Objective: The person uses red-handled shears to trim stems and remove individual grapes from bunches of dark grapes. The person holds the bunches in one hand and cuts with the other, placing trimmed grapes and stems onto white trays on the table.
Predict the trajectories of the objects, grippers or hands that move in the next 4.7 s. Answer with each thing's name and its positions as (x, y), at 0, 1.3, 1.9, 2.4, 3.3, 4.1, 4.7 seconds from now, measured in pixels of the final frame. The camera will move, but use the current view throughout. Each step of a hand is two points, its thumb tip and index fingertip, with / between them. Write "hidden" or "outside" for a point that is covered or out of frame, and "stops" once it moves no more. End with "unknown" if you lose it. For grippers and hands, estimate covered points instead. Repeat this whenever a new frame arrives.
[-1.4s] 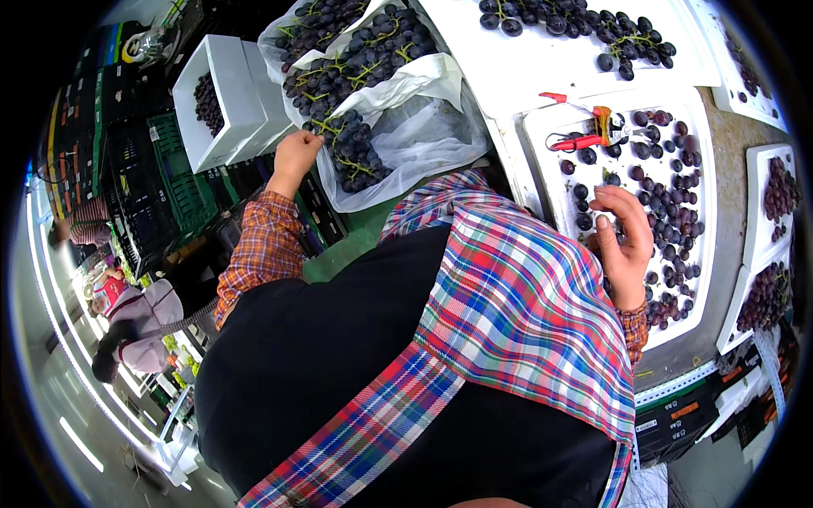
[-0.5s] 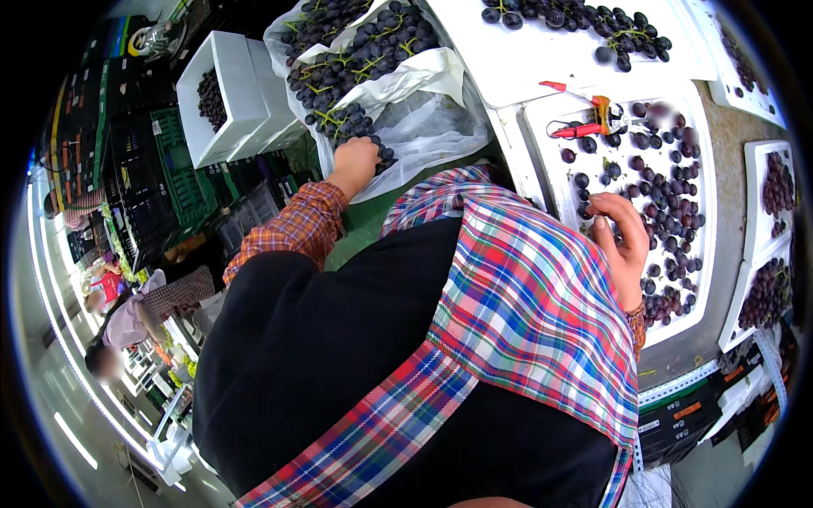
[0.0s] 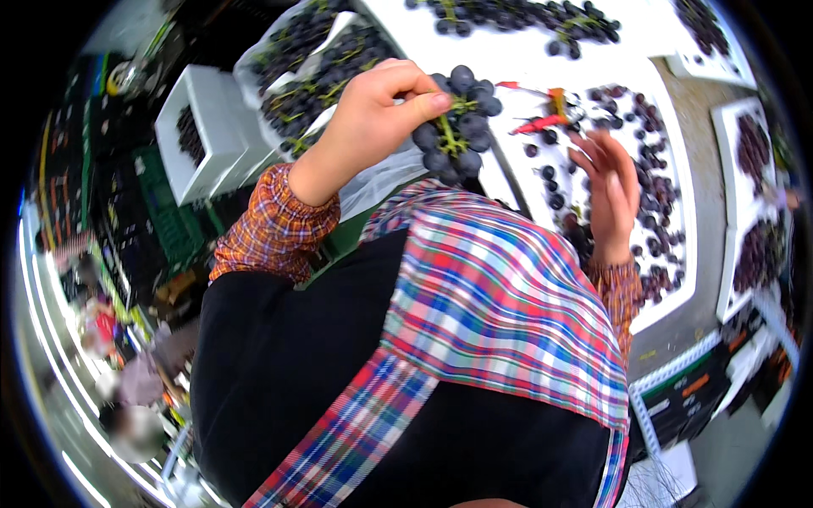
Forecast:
bunch of dark grapes: (455, 123) (614, 209) (650, 199) (673, 205) (670, 203) (668, 205) (657, 210)
red-handled shears: (554, 109) (547, 106) (591, 141) (623, 192) (627, 194) (616, 166) (595, 190)
left hand: (437, 106)/(433, 109) (514, 130)/(537, 81) (569, 154)/(590, 118) (594, 200)/(627, 169) (597, 203)/(630, 170) (597, 168)/(609, 152) (573, 194)/(593, 177)
right hand: (613, 175)/(599, 132) (652, 215)/(632, 172) (673, 226)/(670, 188) (697, 243)/(700, 202) (696, 249)/(693, 196) (690, 231)/(690, 192) (668, 210)/(674, 193)

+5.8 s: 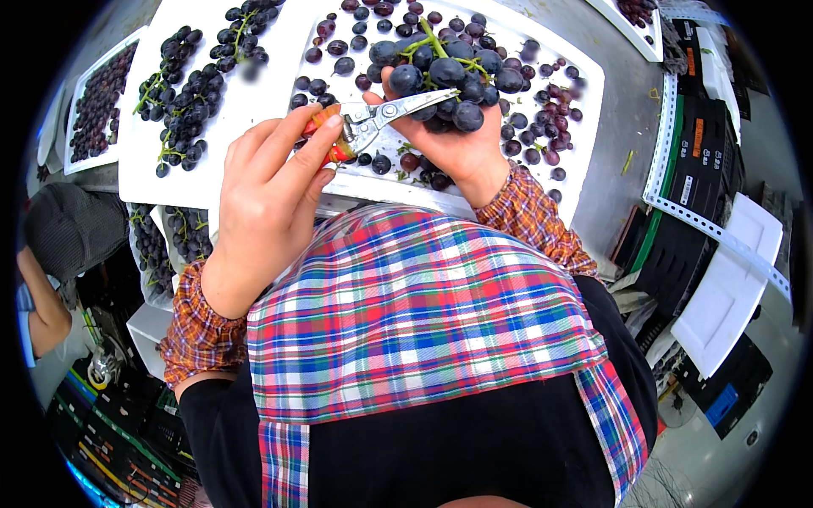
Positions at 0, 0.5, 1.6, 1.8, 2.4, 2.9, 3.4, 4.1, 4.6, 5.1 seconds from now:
bunch of dark grapes: (446, 79) (469, 85) (466, 85) (468, 83) (474, 90) (477, 93) (467, 86) (457, 88) (457, 91) (478, 107)
red-handled shears: (340, 133) (312, 144) (342, 140) (342, 141) (334, 166) (348, 163) (336, 140) (340, 128) (340, 133) (323, 147)
left hand: (317, 171)/(339, 120) (306, 175)/(309, 131) (331, 169)/(338, 125) (331, 169)/(338, 127) (316, 186)/(332, 147) (336, 189)/(348, 141) (331, 171)/(329, 120) (335, 158)/(331, 112) (332, 157)/(334, 124) (316, 170)/(322, 138)
right hand: (467, 63)/(419, 47) (458, 72)/(438, 58) (482, 71)/(439, 54) (481, 69)/(443, 53) (461, 75)/(446, 62) (483, 75)/(443, 62) (489, 71)/(449, 49) (501, 77)/(459, 53) (499, 82)/(457, 59) (495, 85)/(435, 76)

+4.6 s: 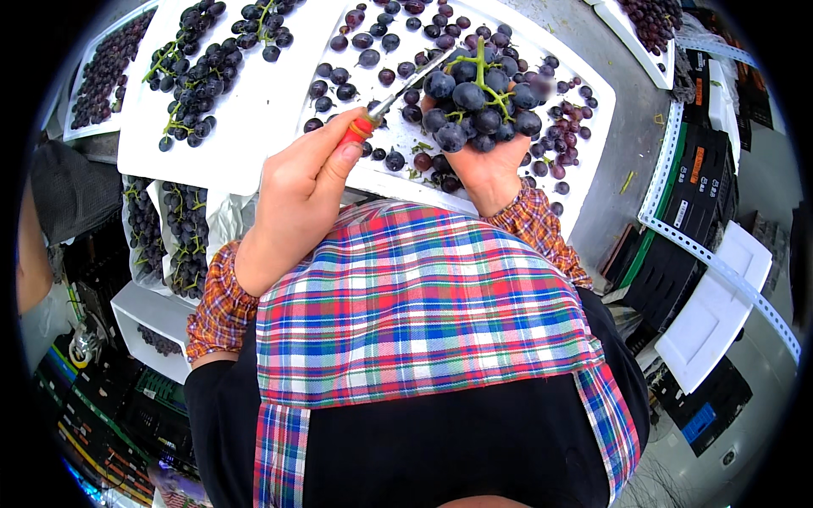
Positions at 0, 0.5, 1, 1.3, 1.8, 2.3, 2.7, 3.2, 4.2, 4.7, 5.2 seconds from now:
bunch of dark grapes: (480, 98) (499, 115) (491, 126) (481, 135) (484, 143) (476, 145) (464, 139) (455, 130) (451, 115) (454, 116) (458, 124)
red-handled shears: (365, 124) (346, 137) (348, 162) (343, 164) (353, 162) (347, 173) (345, 153) (330, 146) (320, 130) (338, 131) (348, 131)
left hand: (355, 148)/(359, 115) (337, 159)/(344, 128) (335, 183)/(347, 143) (327, 183)/(344, 145) (333, 189)/(348, 148) (328, 205)/(344, 153) (321, 192)/(342, 144) (317, 176)/(331, 133) (317, 153)/(314, 118) (336, 153)/(334, 121) (342, 154)/(342, 120)
right hand: (521, 94)/(484, 67) (517, 96)/(461, 80) (517, 96)/(456, 78) (522, 107)/(445, 87) (524, 120)/(464, 80) (506, 116)/(441, 86) (494, 105)/(436, 87) (485, 97)/(438, 88) (487, 91)/(447, 76) (479, 90)/(436, 79) (479, 89)/(432, 81)

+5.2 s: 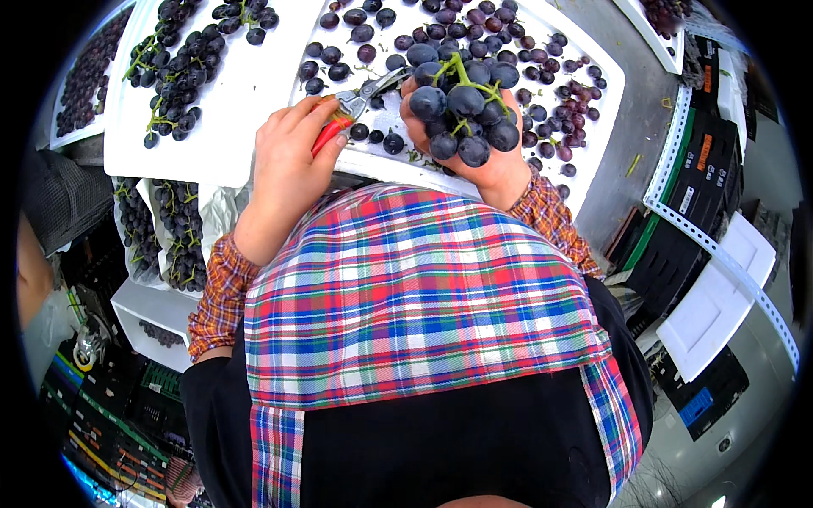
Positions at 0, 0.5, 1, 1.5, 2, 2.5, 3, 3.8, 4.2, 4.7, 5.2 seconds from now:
bunch of dark grapes: (462, 104) (407, 111) (400, 117) (425, 145) (412, 148) (425, 130) (445, 132) (447, 120) (458, 122) (461, 115) (455, 113)
red-handled shears: (343, 113) hidden hidden hidden (384, 93) (384, 93) (361, 121) (357, 191) (383, 185) (386, 174) (378, 165)
left hand: (337, 137)/(336, 101) (391, 98)/(386, 60) (358, 74)/(391, 78) (394, 76)/(428, 95) (381, 82)/(378, 62) (345, 134)/(321, 92) (348, 154)/(331, 106) (333, 205)/(348, 177) (354, 191)/(372, 166) (360, 185)/(374, 158) (356, 179)/(364, 144)
right hand: (484, 66)/(434, 58) (445, 86)/(420, 70) (460, 87)/(430, 68) (465, 69)/(399, 83) (453, 99)/(396, 96) (463, 100)/(415, 93) (502, 108)/(437, 80) (480, 75)/(447, 67) (499, 71)/(446, 68) (504, 66)/(450, 60) (497, 65)/(447, 56)

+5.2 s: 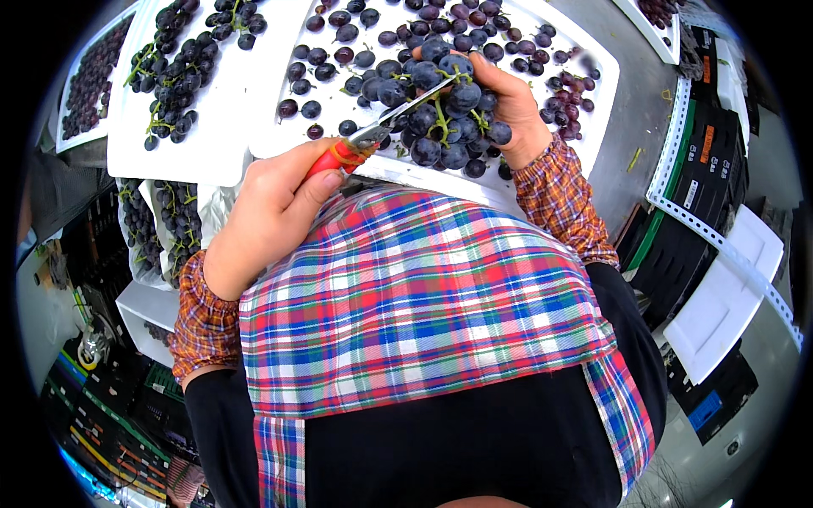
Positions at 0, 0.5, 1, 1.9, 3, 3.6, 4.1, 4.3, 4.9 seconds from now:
bunch of dark grapes: (438, 105) (436, 105) (436, 104) (443, 86) (448, 78) (444, 77) (453, 78) (450, 78) (461, 72)
red-handled shears: (347, 154) (349, 152) (343, 147) (335, 143) (350, 146) (346, 156) (317, 151) (319, 151) (328, 158)
left hand: (336, 173)/(346, 139) (338, 175)/(351, 137) (332, 166)/(341, 132) (318, 155)/(335, 130) (333, 156)/(349, 132) (335, 171)/(345, 137) (309, 162)/(318, 133) (313, 162)/(320, 132) (308, 165)/(323, 145)
right hand: (477, 54)/(428, 50) (466, 58)/(424, 57) (468, 58)/(423, 58) (480, 50)/(449, 36) (488, 55)/(469, 30) (493, 54)/(470, 27) (498, 46)/(470, 38) (501, 44)/(472, 35) (522, 42)/(475, 27)

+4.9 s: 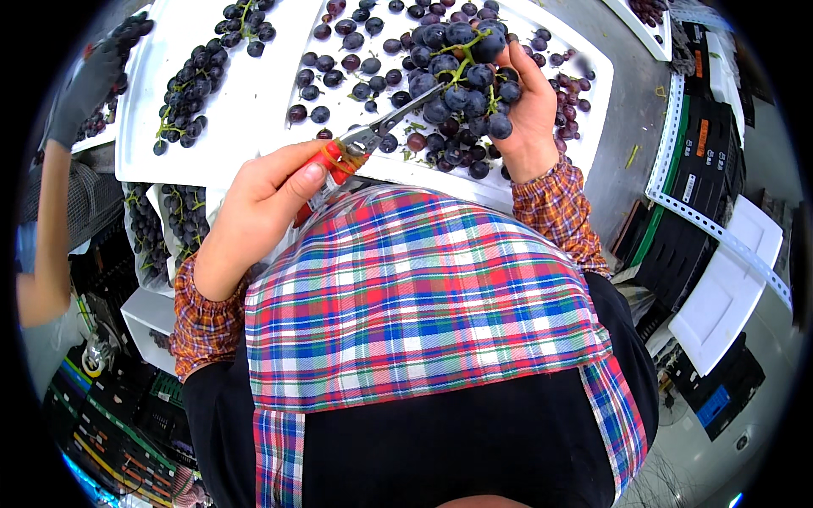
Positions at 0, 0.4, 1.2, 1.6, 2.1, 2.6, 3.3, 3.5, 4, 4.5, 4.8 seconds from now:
bunch of dark grapes: (462, 76) (461, 73) (461, 66) (449, 69) (409, 103) (403, 105) stops
left hand: (321, 165)/(334, 147) (326, 167)/(338, 149) (331, 168)/(341, 145) (341, 173)/(352, 131) (325, 187)/(348, 146) (325, 164)/(335, 140) (324, 165)/(335, 137) (320, 162)/(335, 133) (324, 160)/(336, 135) (317, 163)/(333, 133) (316, 178)/(331, 145)
right hand: (519, 46)/(474, 33) (519, 41)/(473, 28) (524, 36)/(474, 21) (494, 43)/(451, 38) (453, 81)/(421, 86) (450, 79)/(418, 87) (444, 77)/(413, 86) (440, 78)/(412, 88) (440, 78)/(411, 90) (440, 81)/(406, 88) (447, 80)/(403, 87)

